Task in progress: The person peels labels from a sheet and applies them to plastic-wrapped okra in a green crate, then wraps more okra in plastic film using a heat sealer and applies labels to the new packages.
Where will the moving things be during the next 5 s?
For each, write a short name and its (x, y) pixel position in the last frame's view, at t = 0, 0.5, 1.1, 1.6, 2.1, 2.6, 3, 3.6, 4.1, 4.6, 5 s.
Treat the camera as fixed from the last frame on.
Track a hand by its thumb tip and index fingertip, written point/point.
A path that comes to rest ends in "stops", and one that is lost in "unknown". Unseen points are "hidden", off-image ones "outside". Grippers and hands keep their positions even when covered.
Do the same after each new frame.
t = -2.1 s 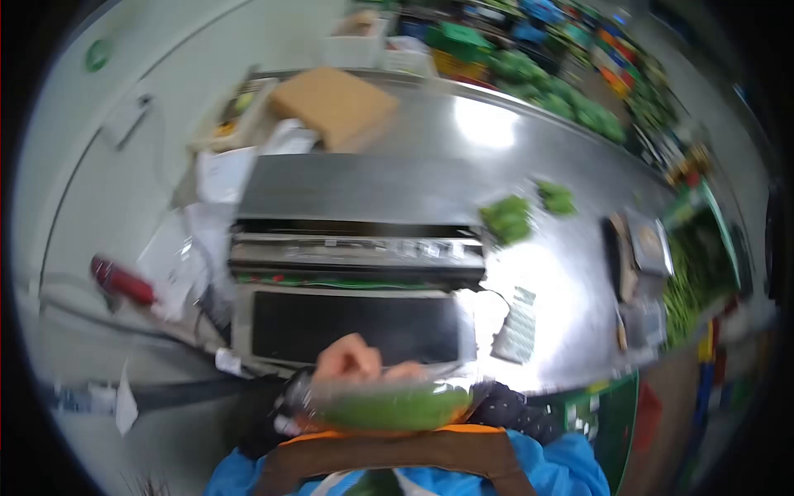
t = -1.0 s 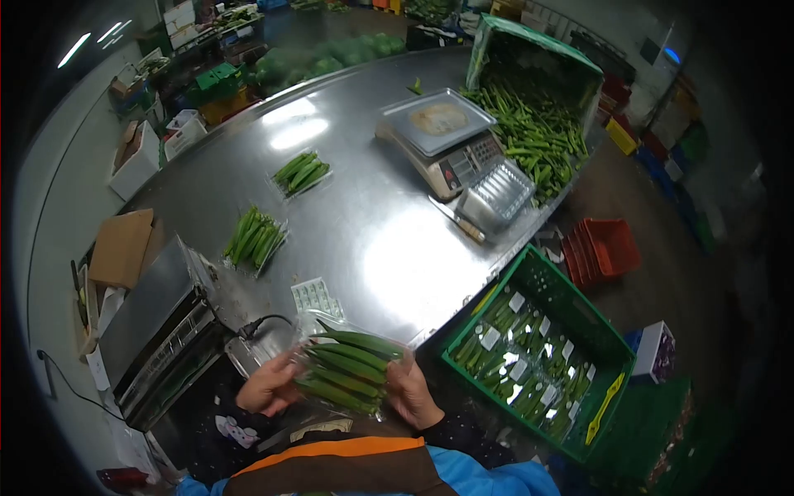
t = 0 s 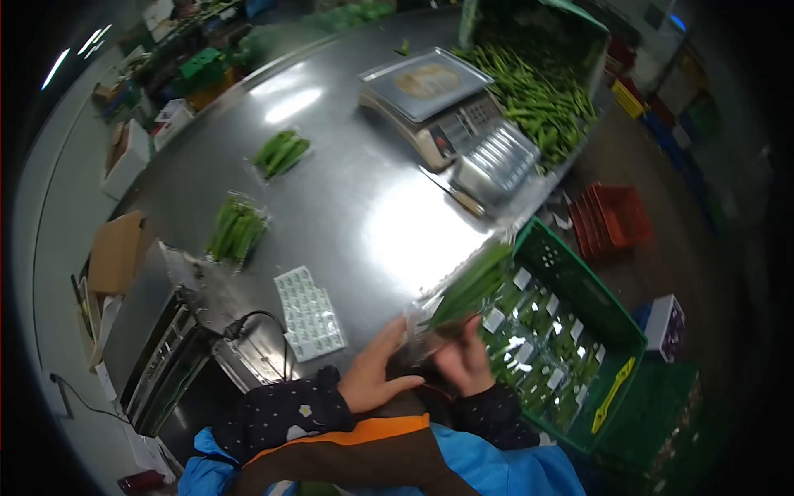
clear tray of okra: (466, 291) (525, 290) hidden hidden hidden hidden hidden hidden hidden hidden hidden
clear tray of okra: (236, 231) (236, 231) (236, 231) (236, 231) (237, 229) (141, 279) (136, 323) (118, 334) (145, 320) (134, 329) (187, 401)
left hand: (415, 374)/(406, 320) (358, 351)/(363, 344) (337, 353)/(341, 347) (284, 375)/(286, 364) (239, 254)/(227, 258) (129, 313)/(126, 298) (129, 354)/(128, 339) (130, 401)/(133, 394) (119, 315)/(118, 318) (110, 322)/(134, 344) (171, 397)/(192, 420)
right hand: (480, 318)/(451, 304) (536, 293)/(542, 287) (521, 258)/(532, 251) (256, 195)/(253, 186) (257, 197)/(252, 195) (149, 248)/(156, 251) (148, 297)/(152, 296) (167, 326)/(169, 328) (132, 278)/(141, 272) (114, 289)/(136, 310) (177, 376)/(202, 367)

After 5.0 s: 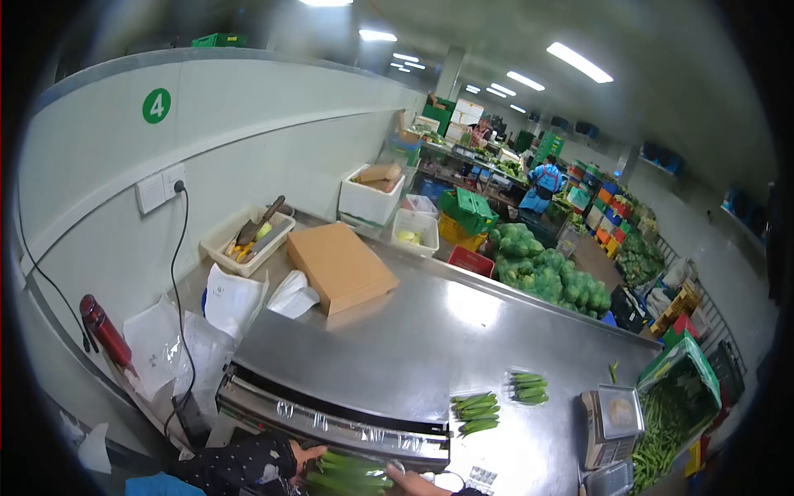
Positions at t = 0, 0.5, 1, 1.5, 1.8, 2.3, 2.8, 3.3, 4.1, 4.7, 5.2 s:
clear tray of okra: (350, 476) (343, 491) outside outside outside outside stops
clear tray of okra: (475, 412) (475, 412) (475, 412) (475, 412) (475, 412) (475, 412) (475, 412) (473, 411) (499, 405) (372, 381) (375, 380)
left hand: (324, 450)/(303, 470) (275, 457)/(273, 470) (300, 472)/(303, 468) outside outside outside outside (473, 444)/(464, 429) (458, 402)/(454, 388) (311, 368)/(318, 359) (285, 404)/(299, 401)
right hand: (390, 468)/(388, 468) (415, 479)/(412, 490) (378, 495)/(369, 495) outside outside outside outside (522, 420)/(518, 416) (538, 412)/(534, 405) (416, 404)/(416, 395) (424, 434)/(422, 435)

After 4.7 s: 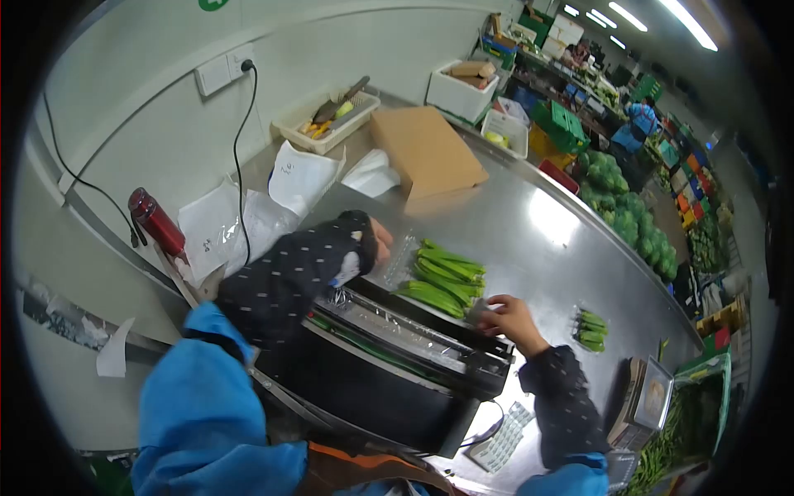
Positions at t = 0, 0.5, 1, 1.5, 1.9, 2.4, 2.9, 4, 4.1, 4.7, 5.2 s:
clear tray of okra: (444, 279) (448, 279) (448, 279) (446, 283) (400, 399) (399, 400) (372, 403) outside outside outside hidden
left hand: (379, 254)/(390, 245) (342, 293)/(359, 291) (410, 193)/(408, 193) (424, 225)/(394, 274) (375, 348)/(340, 378) (324, 346)/(318, 358) (340, 380)/(339, 372) outside outside outside (511, 486)/(511, 480)
right hand: (488, 316)/(490, 306) (487, 354)/(485, 354) (523, 246)/(523, 243) (494, 257)/(474, 281) (450, 381)/(440, 397) (471, 405)/(462, 412) (407, 416)/(403, 409) outside outside outside (611, 391)/(616, 382)

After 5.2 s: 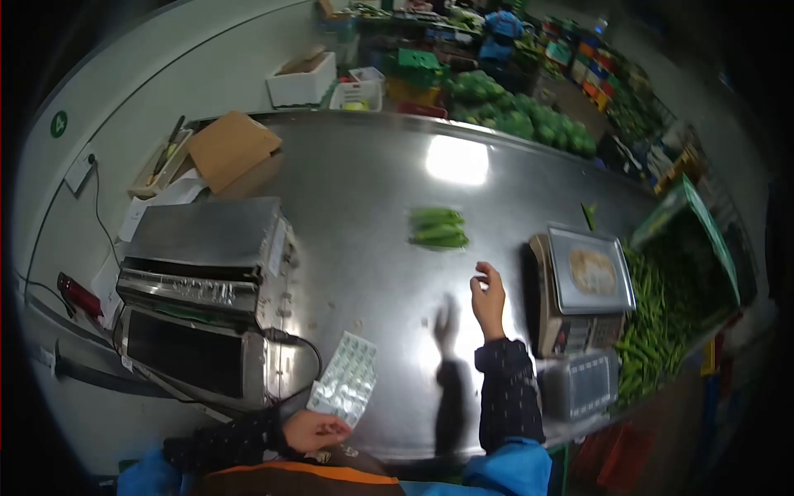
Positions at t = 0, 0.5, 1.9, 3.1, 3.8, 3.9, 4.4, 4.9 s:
clear tray of okra: (438, 227) (443, 262) (204, 235) (207, 237) (190, 300) (196, 336) (202, 353) (192, 356)
left hand: (342, 439)/(349, 432) (344, 388)/(351, 374) (166, 230)/(181, 220) (193, 203)/(195, 201) (144, 256)/(152, 301) (153, 295)/(160, 333) (151, 323)/(155, 329) (150, 328)/(149, 329)
right hand: (477, 285)/(482, 271) (474, 288)/(480, 279) (222, 232)/(229, 229) (228, 196)/(238, 186) (200, 268)/(213, 292) (201, 303)/(220, 327) (233, 341)/(237, 352) (209, 335)/(214, 343)

